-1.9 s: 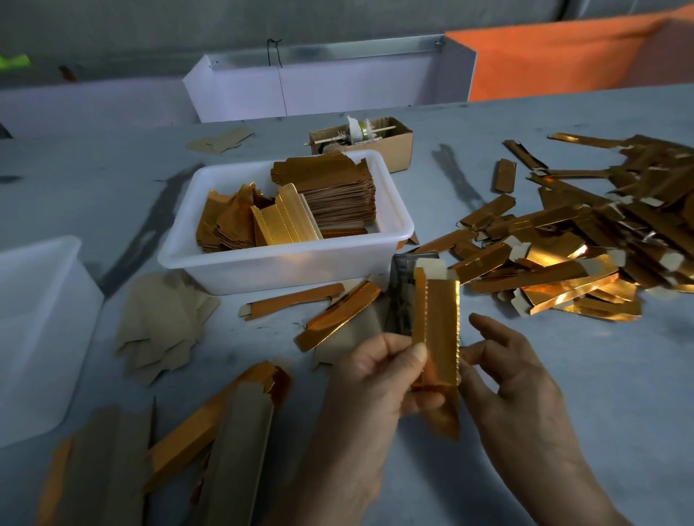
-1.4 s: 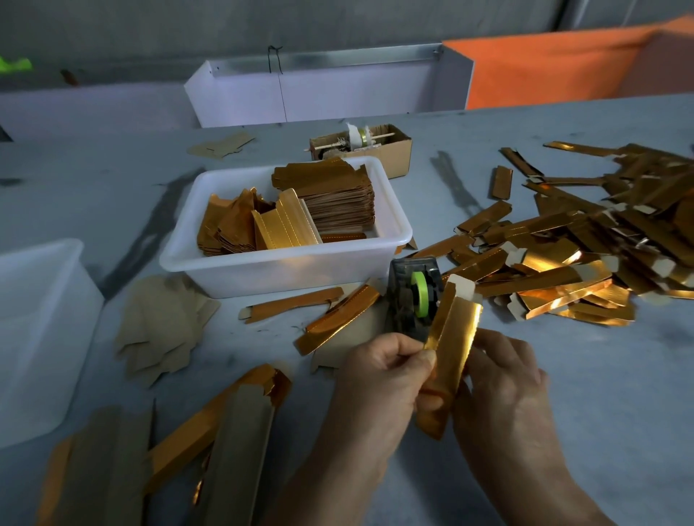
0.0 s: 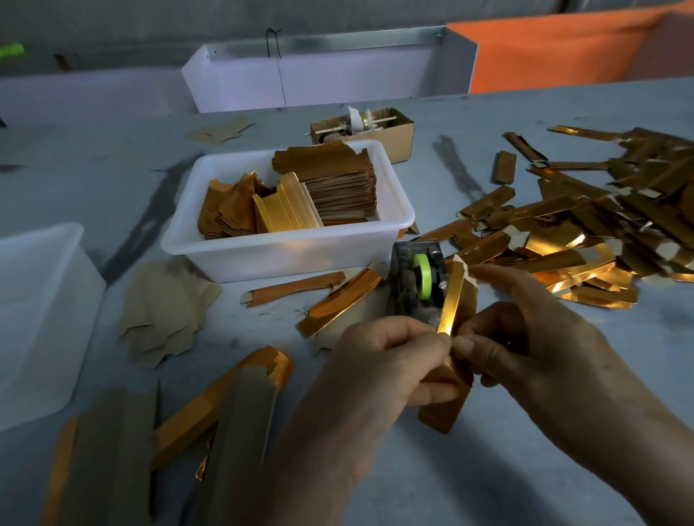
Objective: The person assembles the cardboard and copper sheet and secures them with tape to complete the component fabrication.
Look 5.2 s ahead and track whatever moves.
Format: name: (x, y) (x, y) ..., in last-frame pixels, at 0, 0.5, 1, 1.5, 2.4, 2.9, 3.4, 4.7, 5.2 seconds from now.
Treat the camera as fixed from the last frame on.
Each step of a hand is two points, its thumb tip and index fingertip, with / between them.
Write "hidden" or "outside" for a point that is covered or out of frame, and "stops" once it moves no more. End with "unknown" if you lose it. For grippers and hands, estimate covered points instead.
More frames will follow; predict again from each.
gold foil cardboard sleeve: (452, 345) (451, 315) (446, 305) (442, 334) (513, 275) (552, 283) stops
gold foil cardboard sleeve: (239, 445) (239, 445) (239, 445) (239, 445) (229, 429) hidden hidden (279, 398) (308, 380)
gold foil cardboard sleeve: hidden hidden hidden hidden hidden hidden (285, 371) (264, 364) (251, 365)
flat gold and grey cardboard blank: (106, 456) (106, 456) (106, 456) (106, 456) (106, 456) (7, 465) (145, 415) (197, 356) (227, 339)
long folded gold strip: (203, 414) (203, 414) (203, 414) (203, 414) (203, 414) (72, 471) outside stops
left hand: (449, 337)/(461, 343) (436, 323)/(455, 340) (429, 322)/(442, 336) (403, 323)/(385, 311) (363, 349)/(343, 329) (212, 395)/(199, 374) (303, 365)/(251, 335) (240, 386)/(197, 366) (229, 363)/(219, 341)
right hand: (450, 343)/(462, 256) (431, 337)/(462, 258) (433, 347)/(409, 331) (446, 344)/(415, 342) (524, 286)/(509, 276) (528, 311)/(516, 292) (477, 329)/(455, 315) (365, 414)/(338, 387) (334, 430)/(327, 395)

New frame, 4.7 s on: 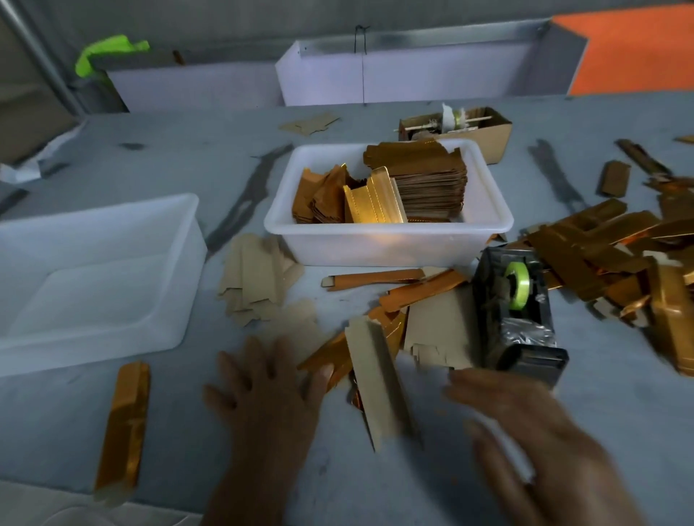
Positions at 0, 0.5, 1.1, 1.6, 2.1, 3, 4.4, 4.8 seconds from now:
gold foil cardboard sleeve: (380, 380) (391, 369) (511, 317) (503, 323) (584, 307) (548, 359) (573, 385) (576, 386)
gold foil cardboard sleeve: (345, 347) (335, 345) (435, 274) (433, 316) (417, 309) (397, 318) stops
flat gold and grey cardboard blank: (291, 329) (318, 317) (389, 268) (389, 280) (332, 302) (344, 305) stops
left hand: (321, 363)/(282, 337) (313, 340)/(304, 319) (375, 345)/(364, 284) (417, 340)/(447, 268) (422, 331)/(425, 272) (511, 354)/(511, 358) (548, 363)/(545, 382) (530, 397)/(549, 386)
right hand: (468, 411)/(437, 380) (409, 423)/(406, 388) (510, 385)/(515, 328) (512, 393)/(507, 338) (585, 388)/(587, 332) (577, 384)/(529, 350) (573, 369)/(541, 371) (582, 370)/(547, 367)

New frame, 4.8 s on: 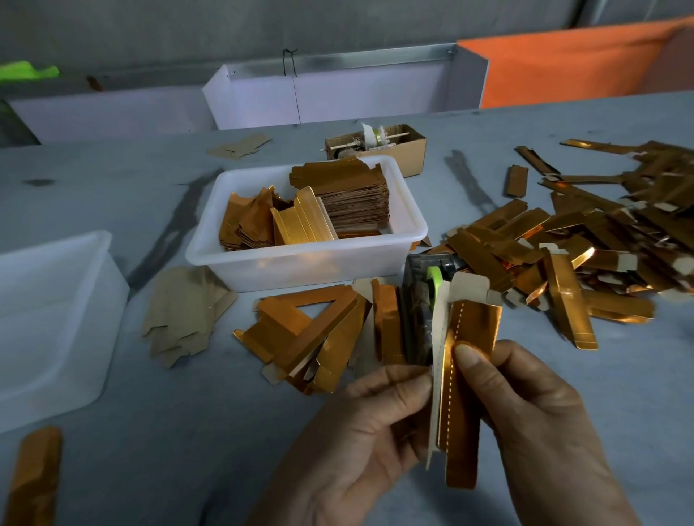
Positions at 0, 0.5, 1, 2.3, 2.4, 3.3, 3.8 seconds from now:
gold foil cardboard sleeve: (464, 380) (452, 394) (452, 421) (399, 406) (401, 403) (433, 377) (457, 375)
left hand: (435, 396)/(453, 381) (433, 374)/(429, 380) (458, 401)/(449, 408) (400, 382)/(393, 357) (404, 381)/(407, 360) (423, 357)/(442, 333) (450, 350)/(465, 332)
right hand: (473, 363)/(448, 364) (465, 372)/(433, 387) (445, 351)/(419, 363) (458, 329)/(451, 337) (449, 327)/(444, 339) (449, 343)/(450, 361) (452, 356)/(450, 347)

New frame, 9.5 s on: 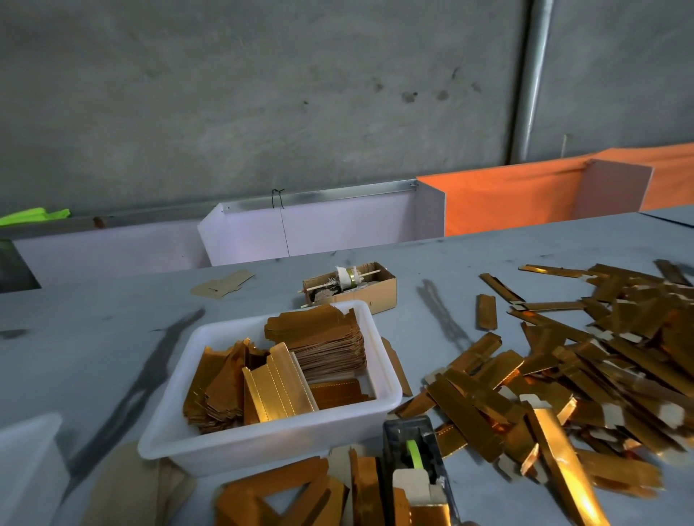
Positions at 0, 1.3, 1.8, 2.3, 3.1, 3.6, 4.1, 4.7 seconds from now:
gold foil cardboard sleeve: (312, 502) (312, 502) (312, 502) (311, 505) (310, 508) outside (365, 507) (400, 493)
flat gold and grey cardboard blank: (241, 508) (241, 508) (241, 508) outside outside outside outside outside

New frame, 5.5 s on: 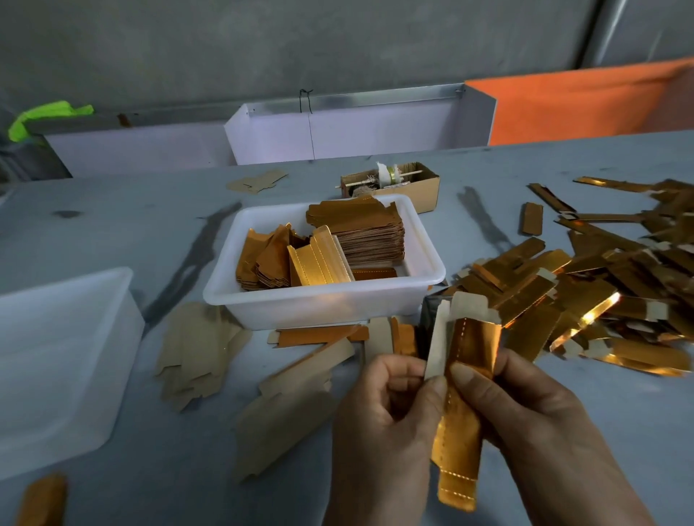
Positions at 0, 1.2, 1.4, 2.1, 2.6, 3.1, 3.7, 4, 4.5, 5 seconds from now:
gold foil cardboard sleeve: (463, 396) (452, 448) (438, 456) (464, 416) (467, 406) (485, 404) (485, 405) (411, 392) (489, 406) (496, 404)
left hand: (443, 372)/(432, 366) (433, 458)/(444, 450) (419, 445)/(445, 415) (450, 401)/(468, 388) (455, 400)/(472, 374) (475, 396)/(498, 374) (470, 394)/(488, 370) (410, 396)/(420, 367) (480, 404)/(499, 386) (487, 398)/(506, 378)
right hand: (459, 381)/(439, 354) (427, 408)/(416, 417) (514, 359)/(484, 369) (466, 372)/(461, 388) (476, 402)/(476, 418) (477, 423)/(473, 426) (511, 425)/(503, 442) (489, 416)/(480, 427) (482, 408)/(475, 426) (484, 408)/(481, 429)

